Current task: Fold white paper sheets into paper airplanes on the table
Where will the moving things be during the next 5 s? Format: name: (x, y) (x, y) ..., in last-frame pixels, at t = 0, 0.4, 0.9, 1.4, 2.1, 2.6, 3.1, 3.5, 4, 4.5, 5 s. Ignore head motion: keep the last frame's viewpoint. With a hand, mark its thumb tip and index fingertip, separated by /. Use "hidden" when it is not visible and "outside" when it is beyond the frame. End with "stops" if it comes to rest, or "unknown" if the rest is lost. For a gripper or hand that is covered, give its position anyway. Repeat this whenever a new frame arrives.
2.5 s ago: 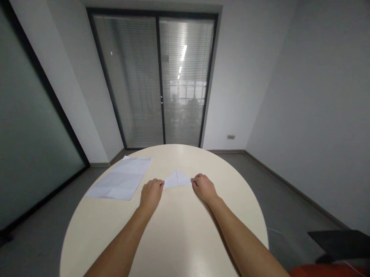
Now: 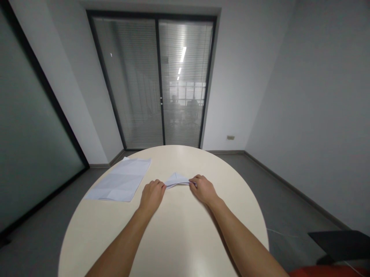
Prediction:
folded white paper: (177, 181) (177, 181) (177, 181) (178, 182) (178, 185) (178, 184) (178, 187) (178, 190) (179, 192) (180, 194) (180, 195)
left hand: (164, 186)/(163, 188) (164, 185)/(164, 188) (164, 185)/(163, 188) (163, 184)/(164, 182) (171, 189)/(166, 171) (174, 193)/(174, 176) (169, 194)/(174, 183) (174, 193)/(175, 185) (174, 196)/(175, 188) (175, 200)/(178, 192) (174, 201)/(177, 193)
right hand: (191, 183)/(189, 182) (191, 181)/(189, 180) (193, 181)/(189, 177) (194, 178)/(188, 174) (185, 179)/(182, 177) (180, 192)/(175, 192) (181, 200)/(177, 196) (181, 198)/(176, 189) (179, 203)/(175, 186) (178, 210)/(177, 183) (182, 198)/(180, 185)

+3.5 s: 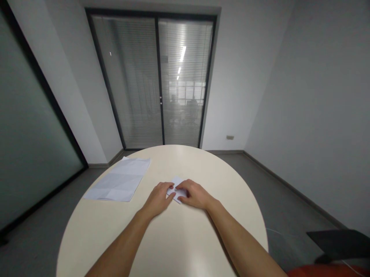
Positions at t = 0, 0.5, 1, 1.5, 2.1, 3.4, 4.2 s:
left hand: (173, 193)/(175, 186) (173, 197)/(175, 188) (174, 201)/(178, 193) (174, 201)/(177, 194) (175, 200)/(178, 194) (174, 202)/(177, 194) (173, 196)/(175, 191)
right hand: (181, 198)/(176, 189) (179, 204)/(175, 186) (177, 210)/(177, 184) (182, 198)/(180, 186) (185, 191)/(180, 184) (187, 189)/(184, 180) (179, 207)/(177, 193)

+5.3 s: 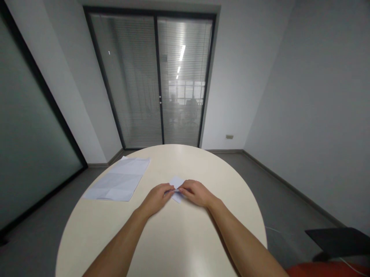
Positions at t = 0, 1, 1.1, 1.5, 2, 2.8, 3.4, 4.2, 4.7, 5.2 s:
folded white paper: (177, 189) (178, 194) (178, 194) (178, 194) (177, 193) (178, 196) stops
left hand: (174, 192)/(177, 190) (170, 189)/(172, 190) (170, 188)/(172, 190) (170, 188)/(171, 188) (169, 189)/(170, 188) (167, 191)/(175, 188) (172, 196)/(175, 191) (173, 199)/(175, 189) stops
right hand: (180, 190)/(178, 193) (185, 186)/(181, 186) (185, 186)/(181, 186) (185, 186)/(180, 186) (185, 187)/(179, 182) (186, 187)/(179, 187) (188, 187)/(184, 186) (189, 186)/(190, 186) (190, 183)/(189, 182) (189, 184)/(188, 186)

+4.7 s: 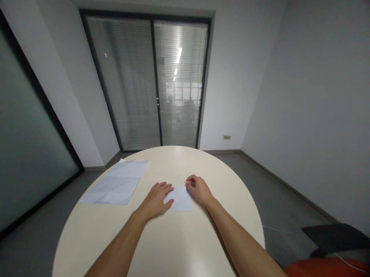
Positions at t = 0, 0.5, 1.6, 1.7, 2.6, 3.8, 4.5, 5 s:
folded white paper: (180, 199) (179, 197) (173, 188) (173, 186) (176, 190) stops
left hand: (172, 200)/(175, 190) (172, 200)/(174, 189) (164, 180)/(164, 180) (163, 179)/(163, 179) (165, 197)/(172, 192) (168, 191)/(172, 188) (168, 192)/(172, 186) (167, 193)/(173, 185)
right hand: (188, 183)/(187, 182) (187, 185)/(187, 186) (179, 190)/(180, 174) (179, 191)/(180, 174) (185, 193)/(181, 194) (184, 188)/(182, 190) (181, 186)/(180, 186) (182, 189)/(178, 183)

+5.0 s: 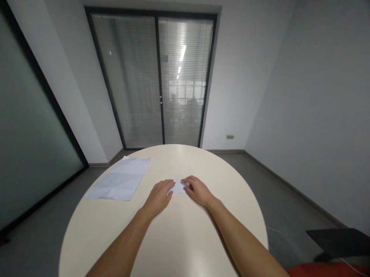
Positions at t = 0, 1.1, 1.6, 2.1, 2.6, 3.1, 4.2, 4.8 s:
left hand: (170, 191)/(176, 184) (174, 195)/(179, 189) (174, 196)/(178, 188) (176, 197)/(177, 186) (176, 195)/(178, 186) (176, 193)/(177, 185) (173, 187)/(177, 182) (179, 195)/(182, 194)
right hand: (185, 188)/(181, 182) (187, 189)/(181, 187) (194, 187)/(186, 187) (183, 195)/(179, 188) (182, 195)/(179, 190) (180, 192)/(178, 192) (186, 184)/(183, 184) (184, 188)/(185, 184)

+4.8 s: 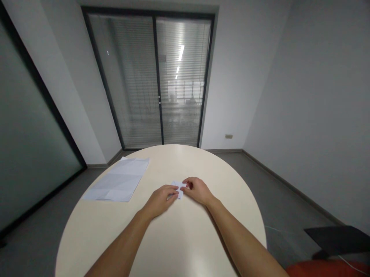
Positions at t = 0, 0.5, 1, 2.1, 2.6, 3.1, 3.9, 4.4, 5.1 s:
left hand: (177, 195)/(180, 194) (173, 192)/(176, 192) (173, 193)/(175, 187) (174, 192)/(175, 189) (174, 194)/(178, 190) (172, 193)/(176, 188) (170, 188)/(173, 178) (174, 184)/(176, 183) (174, 184)/(179, 182)
right hand: (182, 188)/(183, 184) (179, 198)/(179, 185) (179, 198)/(179, 184) (179, 195)/(175, 187) (178, 196)/(175, 188) (177, 201)/(175, 188) (178, 195)/(176, 174) (179, 185)/(175, 180) (178, 183)/(177, 183)

